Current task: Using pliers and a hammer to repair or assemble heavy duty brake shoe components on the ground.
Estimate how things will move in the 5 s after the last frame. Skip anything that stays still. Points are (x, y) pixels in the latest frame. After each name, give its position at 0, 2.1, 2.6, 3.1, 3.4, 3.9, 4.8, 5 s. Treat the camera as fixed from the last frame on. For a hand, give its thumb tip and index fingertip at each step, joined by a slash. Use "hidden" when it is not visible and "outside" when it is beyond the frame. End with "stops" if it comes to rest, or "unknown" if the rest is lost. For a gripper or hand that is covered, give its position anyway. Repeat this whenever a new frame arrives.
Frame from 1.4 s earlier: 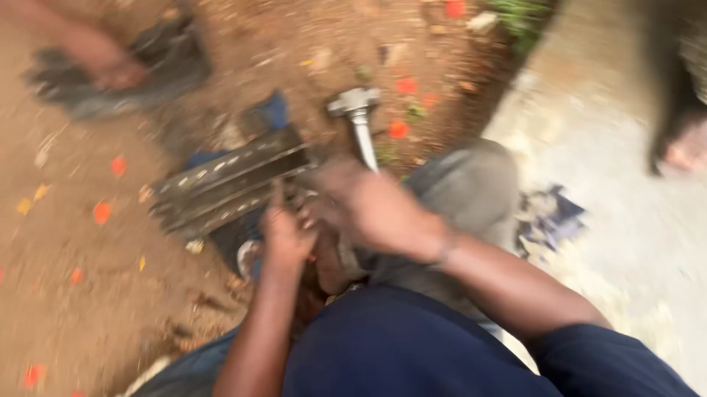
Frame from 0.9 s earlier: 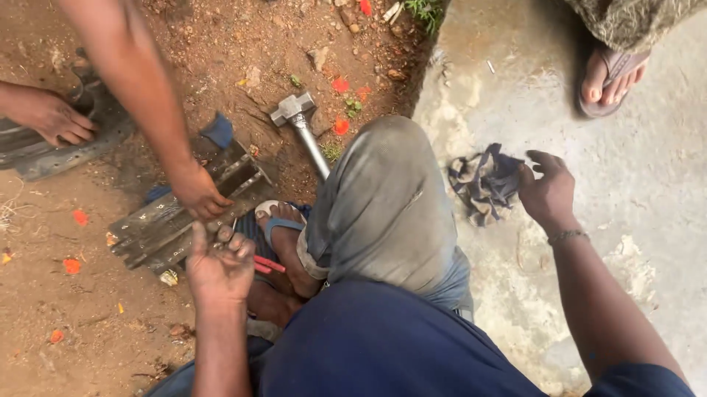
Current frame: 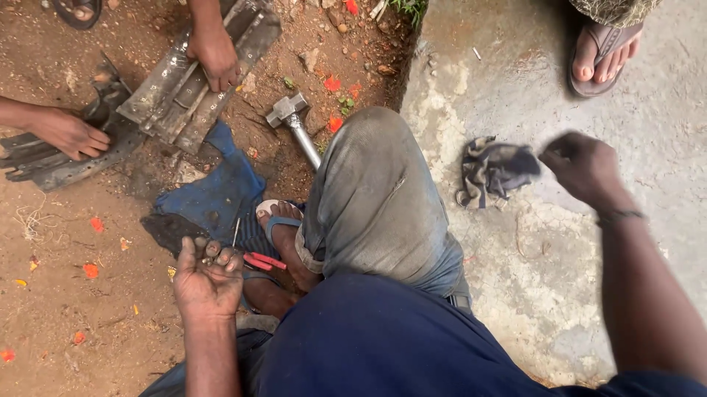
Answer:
thin metal punch: (235, 233) (235, 233) (235, 233) (235, 233) (235, 233) (253, 228) (281, 221) (258, 221)
left hand: (181, 240)/(200, 244) outside outside outside/(14, 318) (209, 223)/(217, 223) (278, 234)/(261, 226) (291, 231)/(289, 228) (267, 227)/(266, 227)

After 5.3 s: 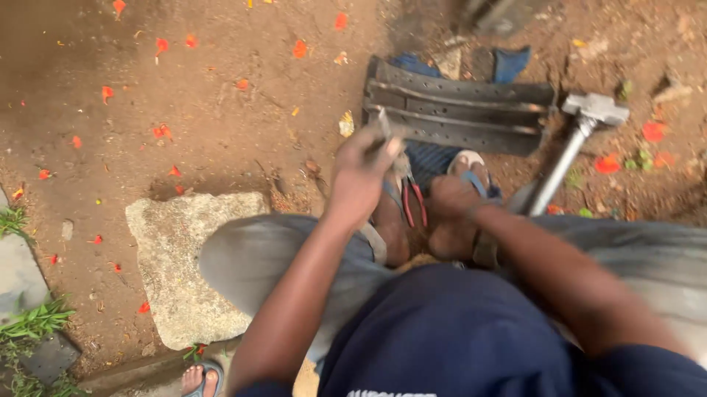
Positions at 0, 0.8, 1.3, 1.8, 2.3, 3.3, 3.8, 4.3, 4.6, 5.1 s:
red-handled pliers: (409, 190) (424, 183) (475, 212) (472, 215) (473, 212) (500, 223) (479, 198) (425, 137) (421, 158) (425, 149)
steel hammer: (578, 137) (578, 137) (578, 137) (578, 137) (578, 137) (578, 137) (578, 137) (578, 137) (570, 161) (623, 143)
thin metal punch: (384, 124) (361, 125) (411, 155) (423, 184) (422, 175) (551, 187) (529, 179) (498, 156) (480, 144) (452, 124)
left hand: (397, 144)/(403, 136) (373, 142)/(374, 127) (420, 164)/(411, 154) (439, 190)/(433, 185) (434, 180)/(427, 176) (491, 276)/(488, 262) (447, 229)/(445, 199) (404, 182)/(396, 158) (395, 196)/(388, 174) (401, 190)/(394, 160)
right hand: (427, 200)/(431, 198) (426, 199)/(432, 197) (486, 256)/(480, 234) (479, 235)/(472, 236) (475, 231)/(459, 220) (544, 189)/(534, 172) (518, 173)/(511, 177) (566, 125)/(585, 133) (541, 161)/(552, 172) (587, 144)/(592, 151)

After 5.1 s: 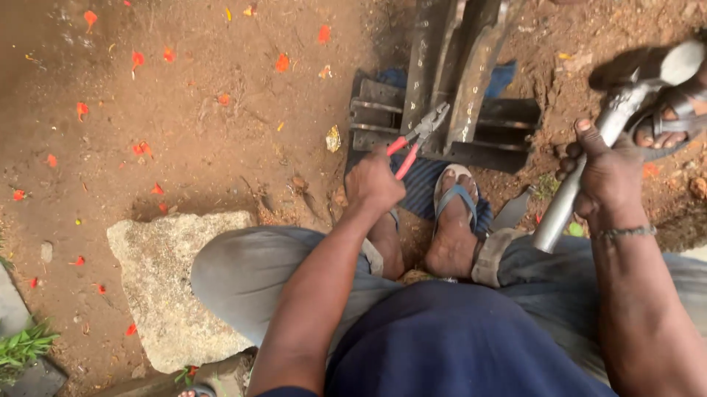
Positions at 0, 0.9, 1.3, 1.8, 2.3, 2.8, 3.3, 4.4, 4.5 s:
red-handled pliers: (415, 137) (419, 140) (419, 142) (414, 141) (416, 157) (384, 141) (390, 142) stops
steel hammer: (619, 116) (530, 160) (650, 138) (486, 157) (484, 164) (504, 147) (476, 161) (478, 158) (491, 146)
thin metal punch: (442, 109) (445, 117) (445, 120) (430, 117) (416, 114) (401, 110) (408, 111) (412, 117) (411, 118)
left hand: (393, 180)/(384, 150) (388, 179)/(380, 150) (387, 180)/(378, 152) (390, 183)/(382, 154) (390, 184)/(382, 158) (373, 183)/(360, 153) (375, 188)/(361, 161) stops
right hand: (582, 122)/(587, 130) (515, 161)/(515, 165) (619, 172)/(615, 186) (475, 166)/(486, 159) (474, 151)/(484, 170) (507, 139)/(499, 164) (477, 157)/(474, 172) (479, 155)/(479, 173) (499, 149)/(492, 157)

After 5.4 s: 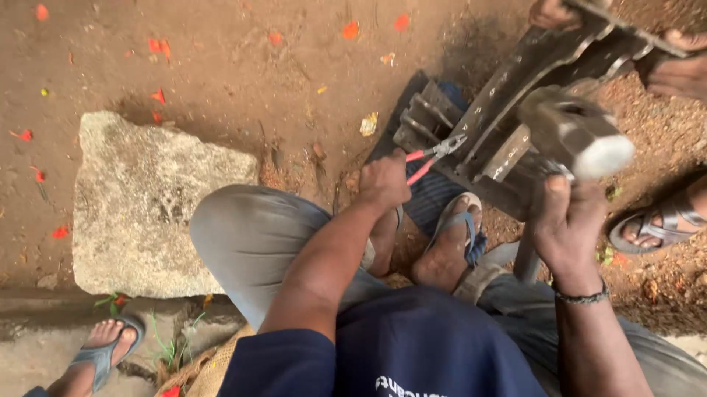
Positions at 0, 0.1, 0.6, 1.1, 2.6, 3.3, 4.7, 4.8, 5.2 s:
red-handled pliers: (432, 156) (431, 158) (433, 158) (466, 168) (469, 172) (471, 173) (427, 141) (430, 144) (436, 152)
steel hammer: (560, 171) (553, 184) (541, 202) (616, 218) (690, 239) (697, 274) (563, 204) (560, 206) (548, 207)
thin metal punch: (461, 140) (460, 143) (481, 150) (504, 158) (502, 165) (505, 166) (456, 120) (459, 121) (464, 132)
left hand: (400, 188)/(396, 162) (398, 189)/(395, 163) (402, 186)/(400, 159) (424, 193)/(426, 163) (427, 195)/(430, 170) (424, 196)/(428, 171) (403, 178)/(397, 148) (404, 182)/(398, 151) (406, 189)/(404, 155)
right hand: (550, 179)/(538, 193) (535, 190)/(536, 186) (542, 199)/(525, 214) (636, 216)/(593, 227) (688, 262)/(631, 264) (568, 237)/(566, 241) (566, 203)/(546, 219) (564, 205)/(541, 217) (548, 204)/(531, 219)

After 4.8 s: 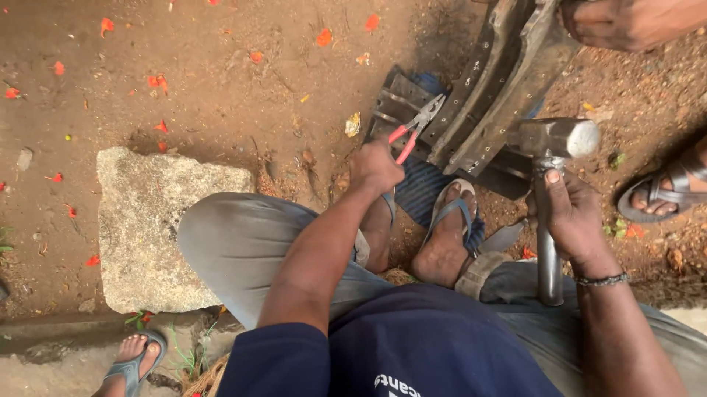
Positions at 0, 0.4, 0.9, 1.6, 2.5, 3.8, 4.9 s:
red-handled pliers: (414, 128) (421, 134) (414, 137) (419, 132) (413, 146) (452, 151) (450, 152)
steel hammer: (549, 172) (538, 175) (535, 172) (527, 174) (473, 154) (603, 167) (516, 174)
thin metal punch: (440, 100) (446, 111) (437, 112) (445, 108) hidden (483, 136) hidden
left hand: (394, 168)/(385, 139) (396, 175)/(390, 142) (388, 176)/(382, 149) (393, 175)/(386, 145) (393, 185)/(388, 156) (416, 179)/(417, 153) (416, 184)/(417, 159)
right hand: (552, 170)/(532, 186) (537, 171)/(524, 190) (534, 170)/(522, 187) (523, 173)/(514, 189) (470, 168)/(482, 175) (605, 169)/(583, 189) (508, 176)/(523, 180)

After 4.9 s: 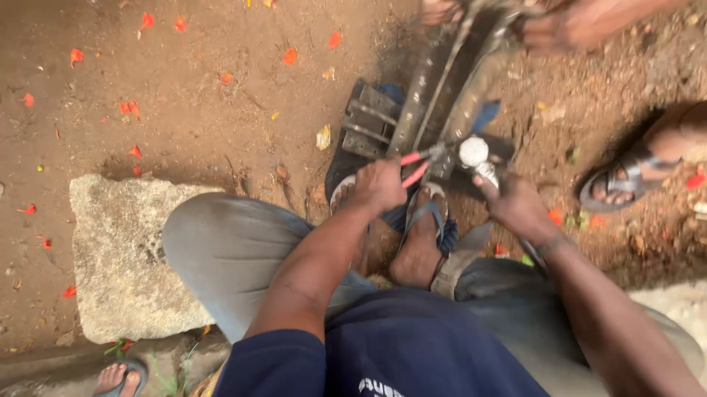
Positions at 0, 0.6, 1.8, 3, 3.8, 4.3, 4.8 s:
red-handled pliers: (424, 160) (421, 169) (369, 138) (390, 150) (389, 147) (389, 154) (416, 164)
steel hammer: (486, 176) (476, 184) (518, 168) (535, 159) (521, 133) (501, 164) (549, 166)
thin metal punch: hidden hidden (387, 109) (412, 129) (412, 125) (411, 136) (447, 148)
left hand: (394, 192)/(393, 168) (391, 187)/(391, 165) (358, 181)/(348, 154) (364, 187)/(355, 161) (365, 184)/(360, 157) (366, 186)/(358, 162) (381, 194)/(381, 166)
right hand: (479, 178)/(494, 181) (477, 187)/(489, 189) (518, 164)/(508, 182) (534, 180)/(537, 200) (466, 157)/(474, 163) (502, 169)/(492, 185) (550, 172)/(532, 196)

